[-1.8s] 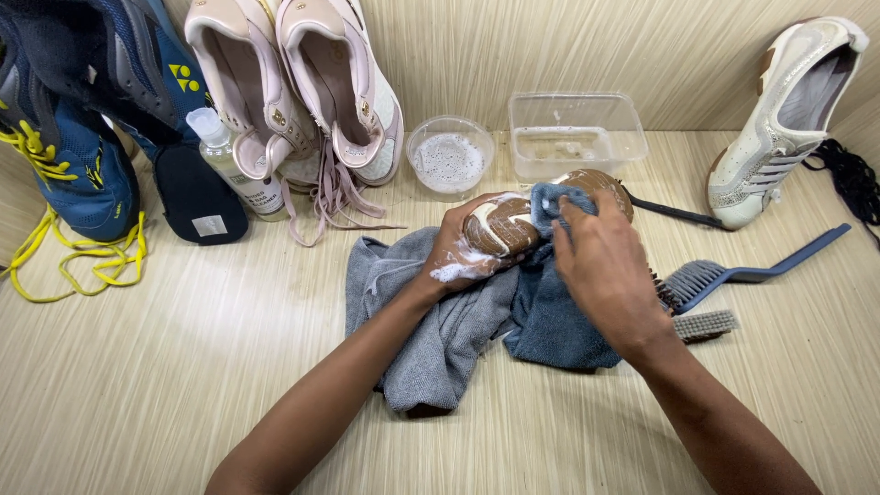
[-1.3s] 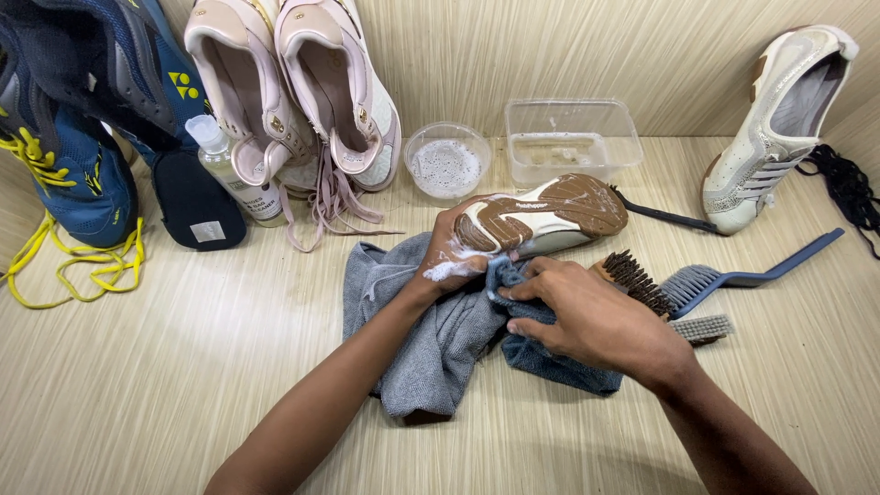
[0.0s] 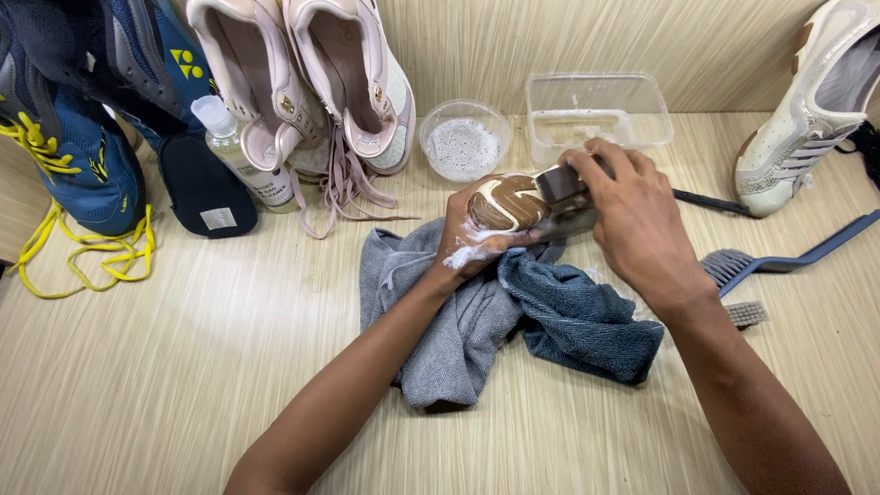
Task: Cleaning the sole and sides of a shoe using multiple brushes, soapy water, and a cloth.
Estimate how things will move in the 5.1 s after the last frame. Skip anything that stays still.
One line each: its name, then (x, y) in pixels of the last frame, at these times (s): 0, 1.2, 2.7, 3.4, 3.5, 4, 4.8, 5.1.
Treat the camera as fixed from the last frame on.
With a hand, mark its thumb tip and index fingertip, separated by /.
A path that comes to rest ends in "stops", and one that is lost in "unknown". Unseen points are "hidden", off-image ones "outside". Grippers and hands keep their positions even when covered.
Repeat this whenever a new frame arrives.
white sneaker with brown sole: (533, 203) (556, 210) (567, 208) (566, 204) (570, 205) (565, 199) stops
dark block brush with pale bristles: (567, 183) (612, 193) (627, 191) (609, 204) (589, 222) (613, 198) (592, 213) (572, 229)
left hand: (536, 239)/(523, 183) (524, 257)/(540, 198) (549, 256)/(543, 195) (541, 252)/(545, 193) (526, 258)/(542, 197) (537, 255)/(544, 194) (547, 266)/(543, 191) (549, 259)/(543, 192)
right hand: (612, 219)/(569, 155) (577, 202)/(625, 176) (590, 204)/(631, 176) (571, 221)/(607, 190) (559, 248)/(584, 210) (580, 211)/(606, 180) (557, 229)/(570, 194) (551, 243)/(555, 208)

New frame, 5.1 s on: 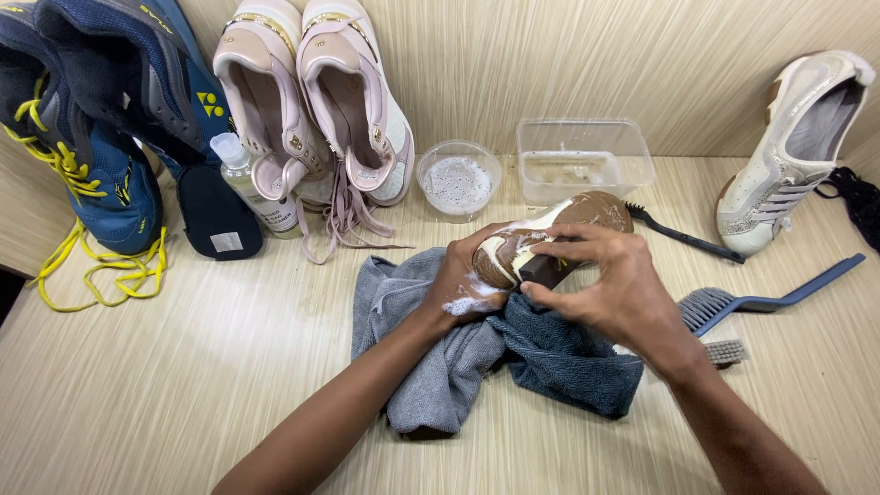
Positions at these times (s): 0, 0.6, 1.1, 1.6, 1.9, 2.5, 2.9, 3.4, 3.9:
dark block brush with pale bristles: (553, 265) (608, 230) (603, 239) (566, 253) (585, 242) (558, 261) (550, 272) (599, 213) (584, 218)
right hand: (533, 278)/(538, 245) (581, 238)/(598, 209) (571, 247)/(583, 218) (538, 266)/(546, 241) (549, 253)/(558, 226) (537, 267)/(531, 238) (526, 293)/(520, 255) (560, 230)/(569, 207) (556, 228)/(560, 201)

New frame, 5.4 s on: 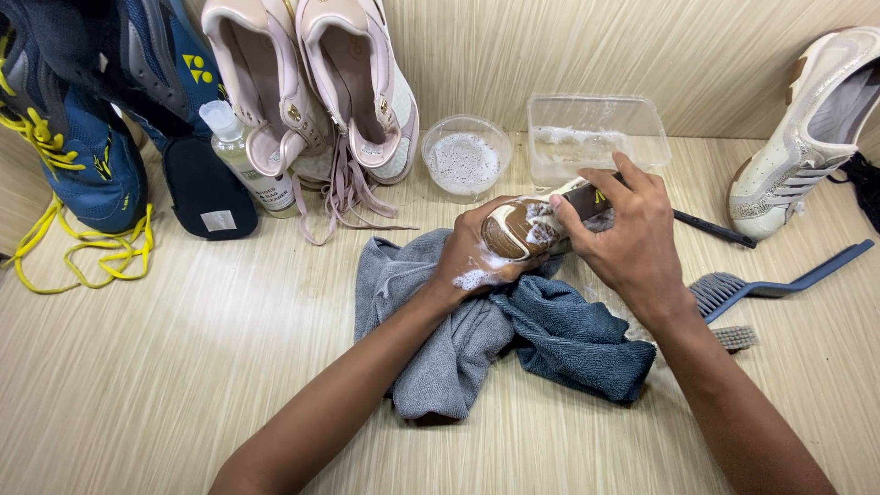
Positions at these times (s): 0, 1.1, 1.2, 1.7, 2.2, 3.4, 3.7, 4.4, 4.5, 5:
white sneaker with brown sole: (546, 223) (563, 223) (549, 232) (568, 222) (571, 224) (557, 217) (560, 212) (571, 219) (582, 217) (581, 222)
dark block brush with pale bristles: (588, 199) (555, 249) (593, 220) (564, 240) (552, 231) (587, 235) (568, 236) (514, 267) (519, 240) (530, 245)
left hand: (537, 262)/(535, 204) (527, 276)/(536, 217) (530, 274)/(539, 216) (523, 276)/(544, 215) (528, 275)/(543, 220) (538, 269)/(533, 207) (541, 271)/(531, 210) (524, 254)/(530, 240) (530, 244)/(533, 244) (535, 256)/(524, 247)
right hand: (551, 199)/(581, 176) (519, 273)/(526, 249) (555, 219)/(572, 204) (527, 259)/(537, 239) (514, 263)/(523, 243) (543, 248)/(557, 234) (529, 252)/(540, 234) (483, 317)/(486, 298) (487, 290)/(487, 261) (493, 284)/(500, 255)

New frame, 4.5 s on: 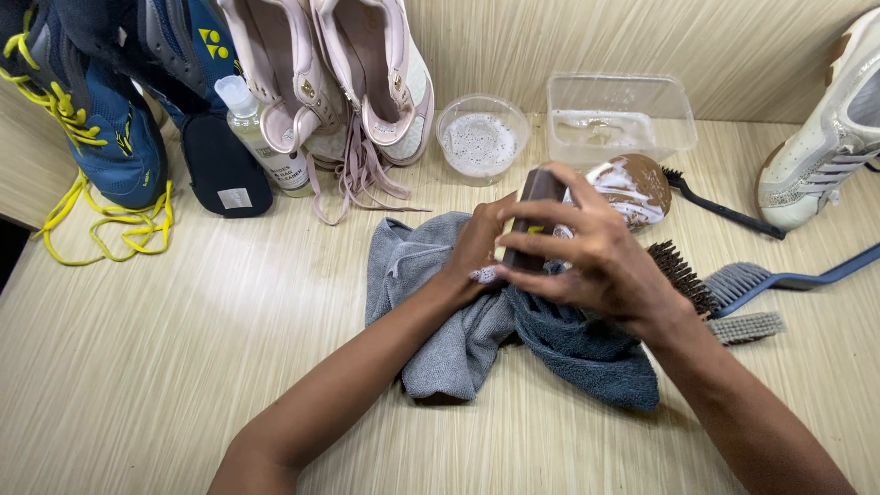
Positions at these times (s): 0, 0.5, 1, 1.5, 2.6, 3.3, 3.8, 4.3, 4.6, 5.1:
white sneaker with brown sole: (598, 201) (597, 205) (583, 214) (564, 209) (571, 203) (558, 199) (559, 194) (551, 204) (549, 205) (574, 201)
dark blue cloth: (583, 351) (583, 351) (583, 351) (583, 351) (583, 351) (583, 351) (535, 308) (609, 254) (596, 247) (557, 238)
dark block brush with pale bristles: (532, 223) (563, 228) (612, 191) (618, 210) (661, 194) (631, 272) (635, 263) stops
left hand: (544, 229)/(547, 228) (548, 240)/(537, 230) (544, 259)/(553, 210) (554, 252)/(554, 198) (556, 252)/(545, 189) (527, 221)/(513, 180) (504, 213)/(487, 189) (511, 205)/(503, 212) (514, 211)/(509, 202) (484, 179)/(508, 210)
right hand: (498, 273)/(499, 244) (504, 267)/(512, 237) (538, 209)/(548, 197) (562, 217)/(583, 197) (679, 154)/(662, 184) (645, 232)/(620, 251) (566, 336)/(533, 276) (627, 214)/(650, 169) (604, 220)/(633, 169) (539, 232)/(558, 177)

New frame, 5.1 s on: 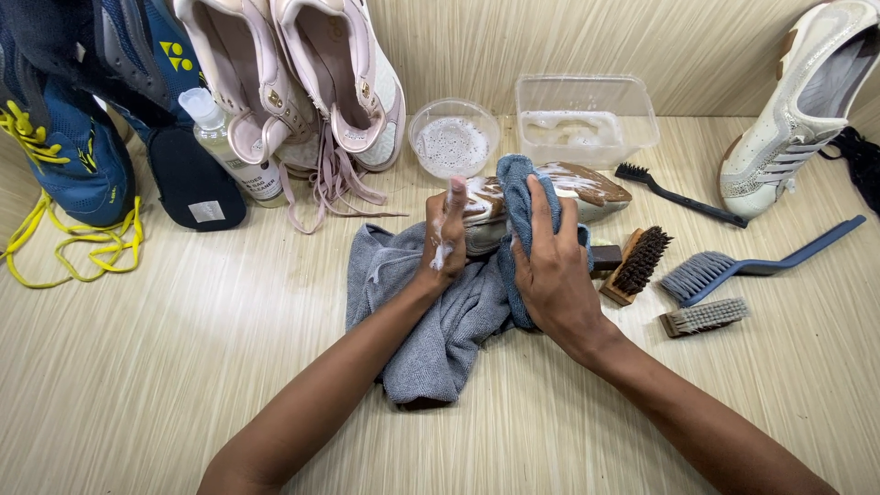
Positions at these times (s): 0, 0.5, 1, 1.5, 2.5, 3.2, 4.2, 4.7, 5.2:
white sneaker with brown sole: (547, 198) (548, 200) (527, 216) (552, 208) (537, 215) (551, 205) (550, 214) (540, 215) (553, 208)
dark blue cloth: (525, 234) (494, 237) (570, 240) (509, 241) (582, 278) (512, 264) (537, 275) (554, 277) (527, 267)
left hand: (459, 180)/(485, 209) (434, 169)/(480, 170) (444, 200)/(493, 199) (454, 204)/(500, 221) (447, 191)/(491, 185) (452, 202)/(498, 205) (458, 190)/(515, 197) (452, 190)/(508, 199) (459, 223)/(506, 221)
right hand: (513, 230)/(530, 175) (488, 251)/(494, 191) (555, 198)/(580, 156) (507, 255)/(483, 207) (611, 244)/(614, 199) (520, 269)/(489, 216) (535, 264)/(529, 211) (563, 257)/(534, 214) (536, 254)/(499, 203)

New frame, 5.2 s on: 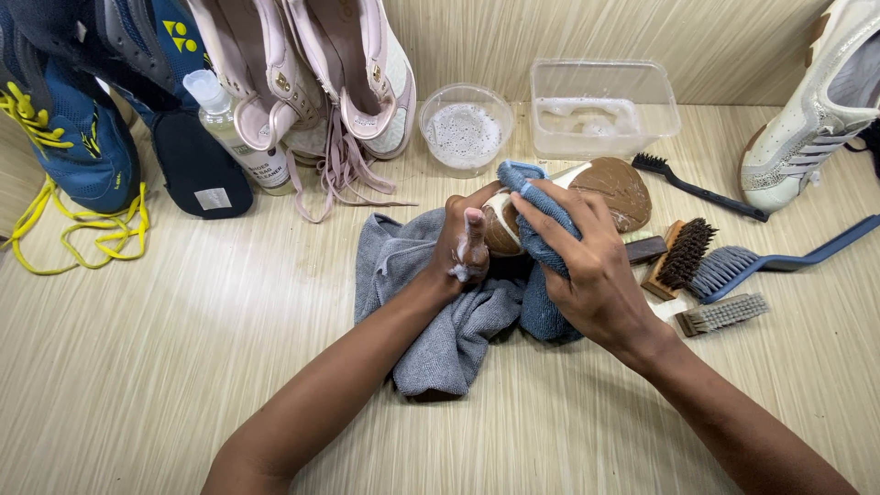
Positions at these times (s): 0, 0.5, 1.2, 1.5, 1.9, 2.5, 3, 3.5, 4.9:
white sneaker with brown sole: (571, 201) (561, 205) (565, 209) (562, 203) (569, 195) (533, 208) (563, 201) (574, 204) (578, 207)
dark blue cloth: (542, 261) (534, 302) (541, 318) (555, 338) stops
dark block brush with pale bristles: (643, 247) (643, 247) (643, 247) (627, 253) (613, 258) (567, 186) (541, 198) (537, 190) (546, 207)
left hand: (474, 215)/(520, 213) (466, 220)/(533, 191) (481, 227)/(538, 196) (476, 205)/(530, 186) (554, 248)/(538, 181) (553, 248)/(541, 181) (541, 242)/(538, 181) (544, 248)/(546, 206) (547, 248)/(547, 213)
right hand: (552, 248)/(515, 195) (541, 329)/(491, 275) (526, 338)/(489, 263) (582, 261)/(557, 259) (635, 281)/(609, 233) (578, 188)/(623, 82) (521, 235)/(548, 120) (510, 229)/(543, 130) (515, 267)/(544, 196)

